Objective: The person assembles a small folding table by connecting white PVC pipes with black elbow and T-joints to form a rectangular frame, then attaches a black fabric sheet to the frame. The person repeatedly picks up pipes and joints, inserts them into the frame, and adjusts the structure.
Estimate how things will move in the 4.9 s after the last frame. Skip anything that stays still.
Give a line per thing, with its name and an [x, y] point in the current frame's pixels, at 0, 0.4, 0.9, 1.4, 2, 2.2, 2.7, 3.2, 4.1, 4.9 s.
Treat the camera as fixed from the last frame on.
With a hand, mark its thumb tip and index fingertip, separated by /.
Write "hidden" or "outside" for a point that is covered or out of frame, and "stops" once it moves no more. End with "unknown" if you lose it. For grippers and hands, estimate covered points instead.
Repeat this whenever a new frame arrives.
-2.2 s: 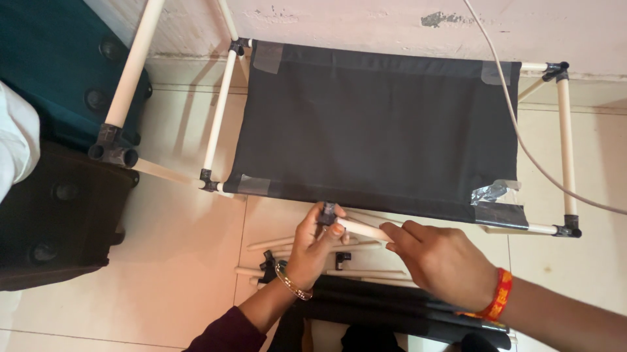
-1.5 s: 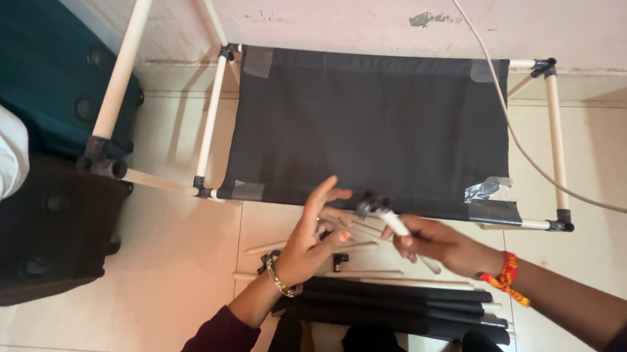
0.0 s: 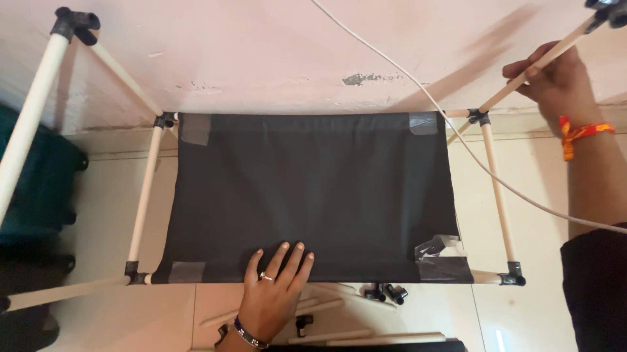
white PVC pipe: [537, 66] [545, 65] [530, 73] [509, 80] stops
black plastic pipe joint: [607, 12] [610, 11] [590, 26] hidden hidden hidden hidden hidden hidden hidden
white PVC pipe: hidden hidden hidden hidden hidden hidden [325, 339] [325, 339] [351, 333] [345, 342]
left hand: [295, 278]/[308, 254] [295, 277]/[309, 256] [298, 279]/[310, 256] [277, 286]/[302, 275] [271, 302]/[266, 291] [267, 300]/[265, 293] [270, 303]/[272, 289] [278, 304]/[271, 288] [291, 306]/[290, 286] [290, 311]/[287, 286]
right hand: [532, 70]/[538, 61] [538, 67]/[542, 59] [527, 78]/[529, 70] [471, 129]/[504, 103] [367, 316]/[356, 301] [371, 315]/[355, 306] [365, 341]/[349, 318] [380, 337]/[370, 321] [381, 330]/[377, 315] [382, 327]/[384, 325]

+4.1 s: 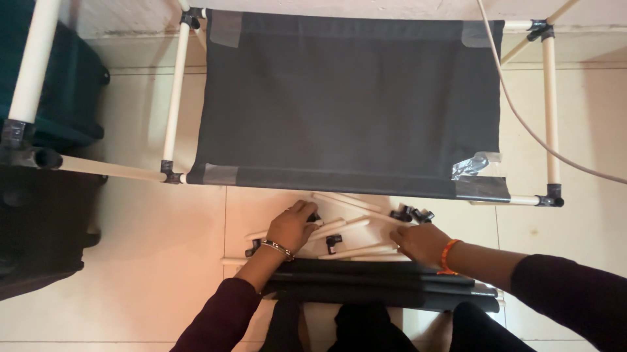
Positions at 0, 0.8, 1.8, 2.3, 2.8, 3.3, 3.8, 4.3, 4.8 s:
white PVC pipe: [377, 248] [375, 252] [514, 236] [536, 246] [554, 244] [609, 227] outside outside outside
black plastic pipe joint: [313, 216] [314, 216] [443, 218] [589, 239] [562, 194] [582, 176] outside outside outside
left hand: [315, 227]/[315, 209] [316, 230]/[314, 206] [424, 238]/[444, 203] [555, 220]/[532, 211] [546, 207]/[538, 170] [589, 257]/[585, 146] [446, 204]/[485, 183] [455, 203]/[485, 181] [456, 202]/[484, 180]
right hand: [401, 252]/[397, 239] [404, 247]/[406, 246] [511, 232]/[519, 222] [525, 241]/[501, 261] [521, 243]/[494, 257] [542, 218]/[534, 201] [606, 207]/[605, 197] [600, 219]/[601, 208] [589, 217]/[595, 211]

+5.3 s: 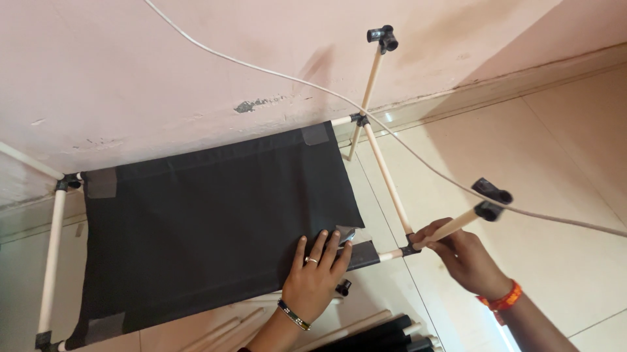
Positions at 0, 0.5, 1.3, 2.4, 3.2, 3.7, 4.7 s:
white PVC pipe: [449, 229] [444, 238] [442, 239] [445, 241] [450, 237] [452, 239] [447, 241]
black plastic pipe joint: [491, 199] [484, 226] [486, 227] [489, 225] [498, 218] [499, 218] [493, 220]
white PVC pipe: hidden hidden hidden hidden hidden [293, 303] [328, 239]
left hand: [335, 265]/[347, 242] [336, 266]/[347, 242] [337, 271]/[346, 246] [338, 276]/[347, 253] [307, 315]/[319, 301] [315, 320]/[319, 308] [387, 305]/[394, 293]
right hand: [430, 243]/[425, 236] [427, 248]/[425, 243] [420, 246]/[416, 235] [449, 225]/[450, 242] [448, 219]/[451, 241] stops

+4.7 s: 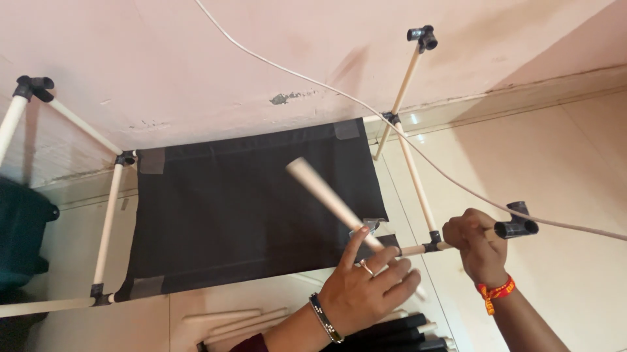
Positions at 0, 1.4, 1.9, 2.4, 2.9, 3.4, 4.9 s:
black plastic pipe joint: [517, 222] [514, 226] [498, 231] [492, 231] [487, 229] [488, 230] [489, 242]
white PVC pipe: [353, 223] [406, 190] [469, 125] [459, 122] [459, 124] [467, 120] [464, 132]
left hand: [404, 289]/[412, 278] [420, 241]/[417, 215] [488, 166]/[487, 160] [489, 165]/[479, 161] [485, 169]/[475, 167] [492, 177]/[487, 161] [489, 149]/[480, 176]
right hand: [473, 217]/[473, 239] [519, 227]/[501, 196] [531, 218]/[520, 212] [532, 218]/[503, 221] [532, 214]/[498, 223] [537, 220]/[497, 223] [517, 223]/[494, 210]

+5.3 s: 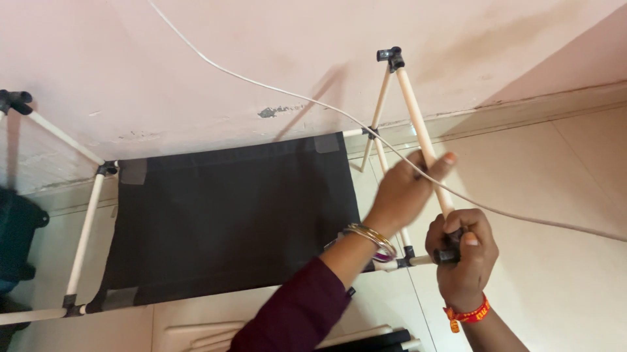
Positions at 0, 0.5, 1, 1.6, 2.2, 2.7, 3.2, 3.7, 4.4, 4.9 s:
black plastic pipe joint: [450, 249] [444, 260] [439, 265] [437, 266] [442, 259] [462, 237] [467, 236] [464, 222] stops
white PVC pipe: [424, 142] [421, 149] [419, 154] [419, 157] [422, 154] [439, 133] stops
black plastic pipe joint: hidden [335, 288] [335, 288] [335, 288] [335, 288] [335, 288] hidden hidden [324, 278] [323, 298]
left hand: [449, 158]/[433, 180] [393, 42]/[386, 28] [397, 50]/[404, 59] [398, 56]/[396, 57] [400, 60]/[397, 66] [412, 223]/[406, 203] [410, 266]/[424, 242] [368, 296]/[382, 282] [330, 287]/[333, 270] [332, 313]/[338, 298]
right hand: [474, 232]/[452, 229] [464, 238]/[444, 246] [460, 243]/[440, 255] [454, 247]/[437, 257] [462, 236]/[443, 246] [483, 220]/[461, 226] [493, 226]/[465, 222] [412, 235]/[423, 215] [362, 333]/[363, 308] [364, 333]/[361, 321]

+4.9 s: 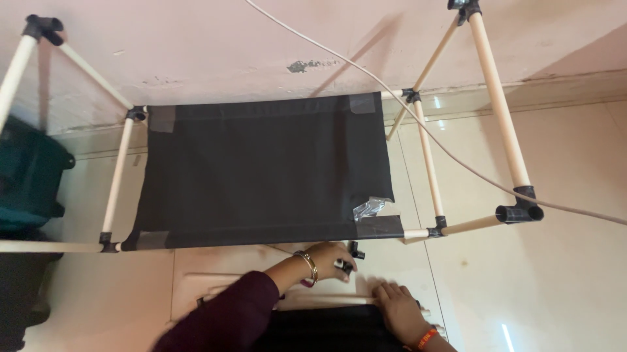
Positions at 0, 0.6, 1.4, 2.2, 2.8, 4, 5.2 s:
black plastic pipe joint: [345, 266] [274, 247] [115, 186] [132, 202] [167, 218] [127, 225] [119, 191]
white PVC pipe: [333, 300] [349, 282] [220, 228] [230, 295] [239, 301] stops
white PVC pipe: hidden hidden [265, 253] [265, 253] [277, 250] [229, 237] [197, 219]
left hand: [348, 281]/[355, 267] [284, 229]/[297, 239] [143, 184]/[150, 167] [187, 214]/[185, 183] [193, 209]/[218, 196] [188, 229]/[196, 201] [136, 186]/[159, 172]
right hand: [377, 303]/[375, 291] [379, 288]/[374, 284] [287, 243]/[286, 232] [298, 291]/[292, 282] [300, 256]/[297, 245] [263, 244]/[260, 235] [240, 232]/[239, 221]

